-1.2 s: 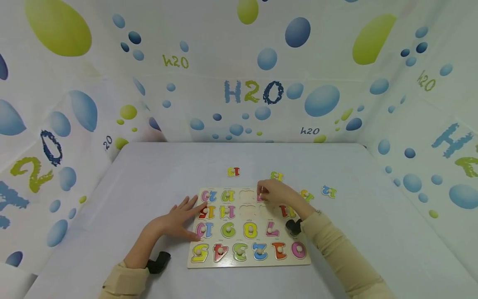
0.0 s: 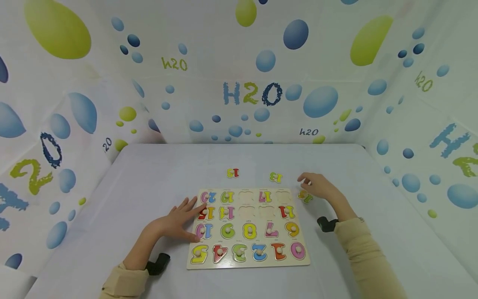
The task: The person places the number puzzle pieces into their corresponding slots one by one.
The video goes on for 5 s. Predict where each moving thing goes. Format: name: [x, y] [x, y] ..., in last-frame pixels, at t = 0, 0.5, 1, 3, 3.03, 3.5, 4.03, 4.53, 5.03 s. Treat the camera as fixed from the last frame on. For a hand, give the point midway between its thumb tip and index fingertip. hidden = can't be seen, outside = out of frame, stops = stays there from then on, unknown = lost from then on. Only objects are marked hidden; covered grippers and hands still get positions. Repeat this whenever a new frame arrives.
yellow-orange number 16 puzzle piece: [305, 196] [305, 196] [304, 196] [282, 196] stops
right hand: [293, 184] [301, 189] [297, 196] [275, 196] [275, 196] [290, 183] [320, 185] [320, 192] [314, 187]

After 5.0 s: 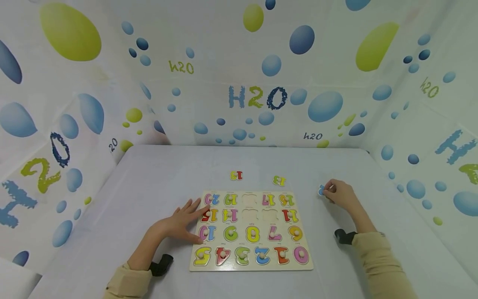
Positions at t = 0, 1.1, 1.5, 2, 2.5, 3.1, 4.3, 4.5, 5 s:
blue-green number 12 puzzle piece: [324, 191] [267, 211] [268, 215] stops
green-yellow number 13 puzzle piece: [279, 181] [279, 181] [279, 181] [279, 181] [279, 181] [279, 180] [261, 190] [252, 199] [248, 215]
right hand: [318, 191] [261, 209] [261, 214] [262, 216] [263, 207] [273, 181] [256, 191] [247, 201] [241, 216]

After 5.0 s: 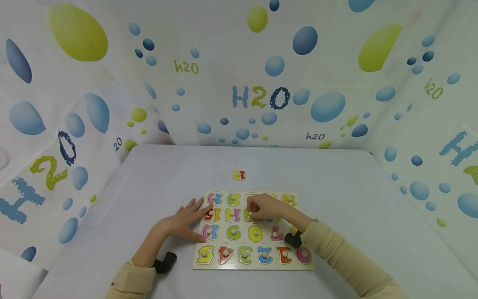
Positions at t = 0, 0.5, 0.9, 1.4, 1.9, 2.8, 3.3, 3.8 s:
red-yellow number 18 puzzle piece: [239, 175] [239, 175] [239, 175] [239, 175] [238, 176] [251, 195] [250, 199] [251, 199]
right hand: [244, 215] [246, 216] [240, 207] [233, 173] [233, 175] [245, 193] [244, 199] [244, 199]

